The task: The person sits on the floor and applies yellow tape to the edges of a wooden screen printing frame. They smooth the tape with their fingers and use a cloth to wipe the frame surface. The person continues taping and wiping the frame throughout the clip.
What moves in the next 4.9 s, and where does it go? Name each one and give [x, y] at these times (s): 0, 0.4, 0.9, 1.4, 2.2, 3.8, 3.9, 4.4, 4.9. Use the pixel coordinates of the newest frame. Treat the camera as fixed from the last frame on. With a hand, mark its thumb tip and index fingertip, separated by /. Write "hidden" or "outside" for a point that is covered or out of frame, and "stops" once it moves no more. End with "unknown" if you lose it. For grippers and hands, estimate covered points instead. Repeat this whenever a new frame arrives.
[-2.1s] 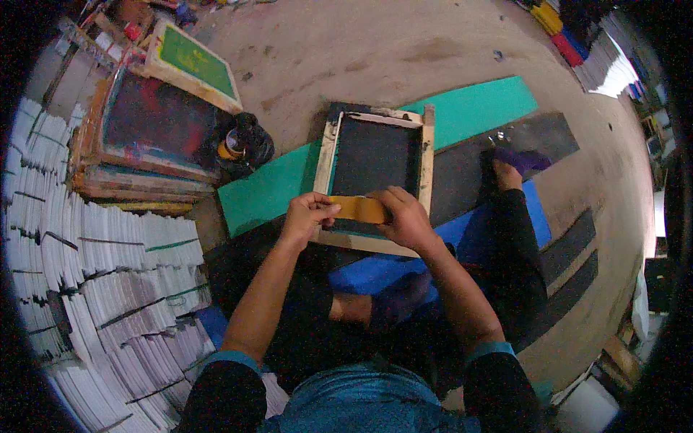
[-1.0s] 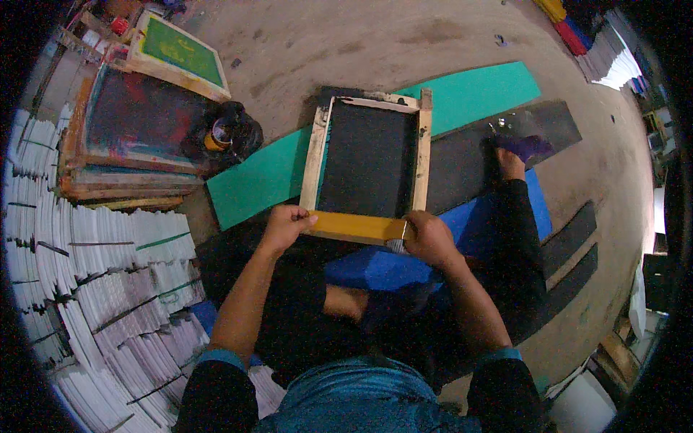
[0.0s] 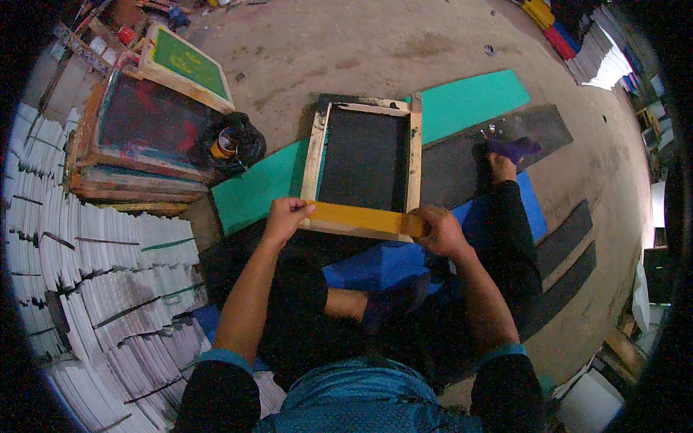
roll of yellow tape: [418, 225] [434, 247] [431, 235] [429, 238] [429, 235] [440, 238] stops
strip of yellow tape: [358, 218] [368, 239] [367, 233] [366, 233] [365, 231] [359, 231] [358, 228] stops
red utility knife: hidden hidden hidden hidden hidden [464, 262] [464, 262] [466, 248] [467, 235]
left hand: [314, 208]/[310, 208] [321, 232]/[314, 229] [320, 229]/[313, 225] [318, 228]/[313, 224] [314, 226]/[307, 223] [314, 227]/[307, 213] [312, 223]/[305, 211] [310, 220]/[304, 206] [310, 218]/[304, 205]
right hand: [414, 236]/[414, 215] [424, 259]/[430, 238] [422, 250]/[427, 229] [423, 253]/[427, 237] [424, 247]/[422, 233] [403, 252]/[408, 227] [401, 249]/[407, 222] [466, 227]/[473, 216] [458, 257]/[461, 246]

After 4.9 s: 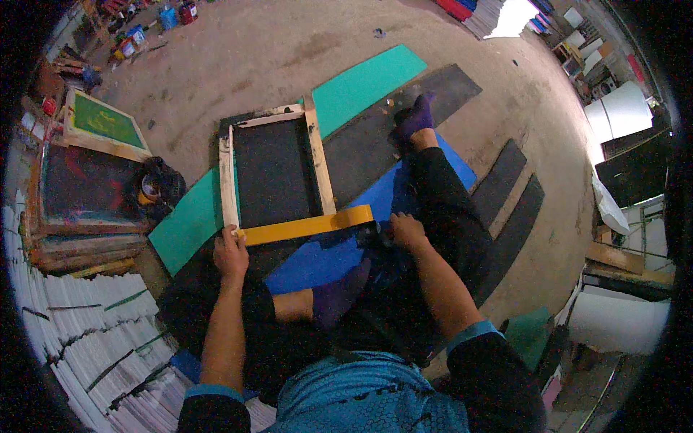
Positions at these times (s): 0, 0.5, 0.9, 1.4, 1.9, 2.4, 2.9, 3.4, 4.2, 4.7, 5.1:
roll of yellow tape: [361, 215] [361, 215] [361, 215] [361, 215] [361, 215] [361, 215] [353, 218] [360, 208] [374, 160] stops
strip of yellow tape: [289, 229] [290, 229] [287, 232] [286, 232] [286, 232] [286, 232] [287, 230] [281, 234] [279, 231] [276, 214] [281, 212]
red utility knife: [391, 206] [389, 195] [367, 213] [334, 228] [334, 228] [334, 237] [350, 211] [370, 195] [356, 184] stops
left hand: [242, 237]/[232, 227] [244, 238]/[234, 227] [243, 240]/[234, 230] [243, 239]/[234, 228] [245, 239]/[235, 229] [245, 237]/[235, 228] [245, 237]/[235, 229] [240, 240]/[232, 232] [243, 235]/[231, 224] [238, 226]/[228, 216] [237, 220]/[230, 213]
right hand: [396, 232]/[395, 221] [389, 204]/[392, 196] [372, 230]/[373, 206] [339, 254]/[336, 223] [337, 255]/[336, 223] [339, 266]/[339, 232] [350, 228]/[358, 205] [369, 213]/[374, 205] [323, 215]/[323, 201] [323, 206]/[325, 202] [329, 199]/[332, 197]

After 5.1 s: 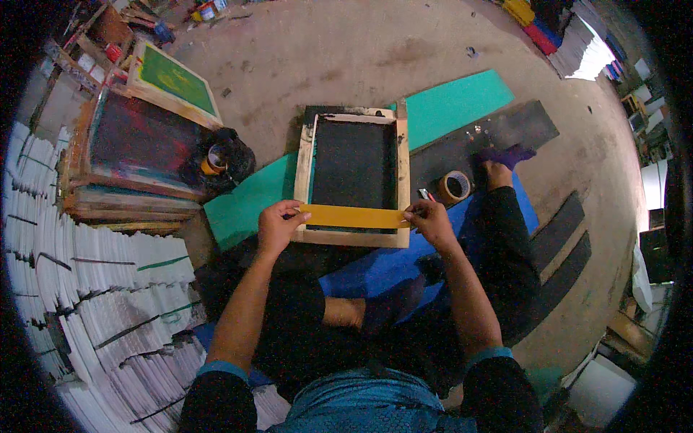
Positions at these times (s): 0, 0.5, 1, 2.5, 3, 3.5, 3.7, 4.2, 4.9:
strip of yellow tape: [354, 216] [352, 223] [352, 222] [353, 223] [351, 231] stops
left hand: [308, 215]/[301, 205] [306, 214]/[302, 215] [308, 217]/[303, 214] [307, 219]/[305, 215] [306, 227]/[307, 224] [307, 237]/[307, 232] [308, 237]/[306, 234] stops
right hand: [405, 216]/[408, 213] [403, 224]/[405, 222] [402, 221]/[404, 219] [406, 230]/[403, 223] [406, 238]/[401, 233] [402, 243]/[395, 238] stops

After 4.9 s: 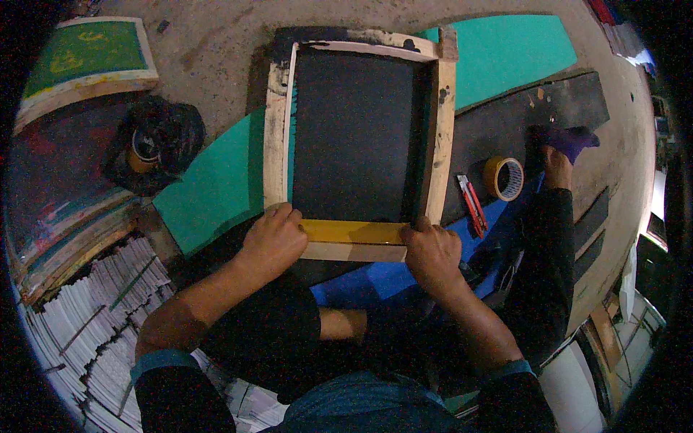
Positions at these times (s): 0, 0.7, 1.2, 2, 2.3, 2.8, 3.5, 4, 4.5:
strip of yellow tape: [353, 232] [353, 233] [359, 244] [364, 271] [362, 270] [360, 261] [348, 260] [351, 271] [352, 269]
left hand: [292, 240]/[288, 234] [290, 239]/[290, 233] [289, 251]/[288, 244] [299, 287]/[306, 277] [298, 285]/[306, 274] [292, 268]/[303, 260] [286, 267]/[295, 261] [285, 277]/[296, 270] [285, 274]/[296, 266]
right hand: [416, 244]/[411, 238] [415, 244]/[408, 237] [427, 250]/[419, 242] [424, 268]/[418, 261] [423, 268]/[419, 261] [432, 263]/[423, 254] [418, 262]/[409, 255] [420, 279]/[409, 268] [422, 275]/[411, 266]

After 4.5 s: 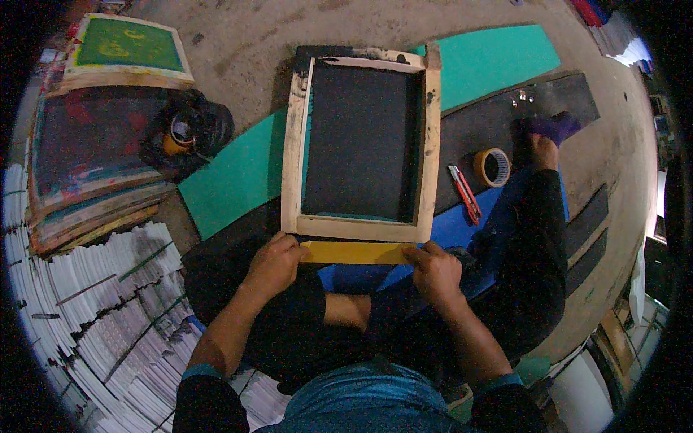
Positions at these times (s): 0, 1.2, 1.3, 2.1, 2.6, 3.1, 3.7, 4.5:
strip of yellow tape: [356, 253] [356, 215] [356, 216] [359, 220] stops
left hand: [294, 257]/[304, 250] [295, 214]/[303, 210] [295, 216]/[301, 213] [306, 220]/[305, 216] stops
right hand: [422, 261]/[411, 253] [424, 224]/[415, 218] [420, 226]/[411, 220] [414, 227]/[409, 225] [415, 228]/[409, 227] [416, 229]/[408, 227] [415, 229]/[408, 226] [411, 226]/[408, 223]

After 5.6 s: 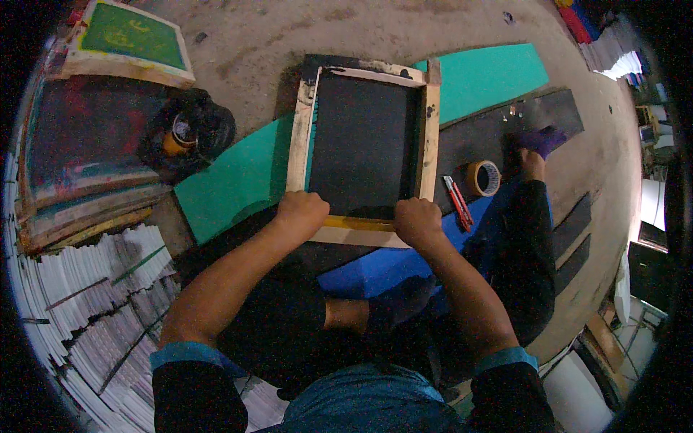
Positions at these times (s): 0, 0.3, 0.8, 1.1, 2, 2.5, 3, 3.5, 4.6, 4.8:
black cloth: [473, 252] [473, 252] [473, 252] [473, 252] [473, 252] [473, 252] [473, 252] [473, 252] [432, 210] [423, 234]
left hand: [312, 214]/[312, 214] [312, 210]/[310, 211] [313, 208]/[311, 209] [310, 205]/[307, 202] [329, 244]/[333, 213] [322, 240]/[324, 214] [320, 229]/[313, 213] [322, 236]/[314, 211] [303, 205]/[292, 191] [290, 194]/[283, 185]
right hand: [403, 216]/[406, 216] [403, 211]/[405, 210] [405, 208]/[408, 206] [411, 215]/[416, 211] [378, 244]/[382, 214] [377, 242]/[387, 219] [349, 245]/[355, 219] [369, 246]/[384, 211] [421, 211]/[427, 194] [370, 215]/[372, 208]

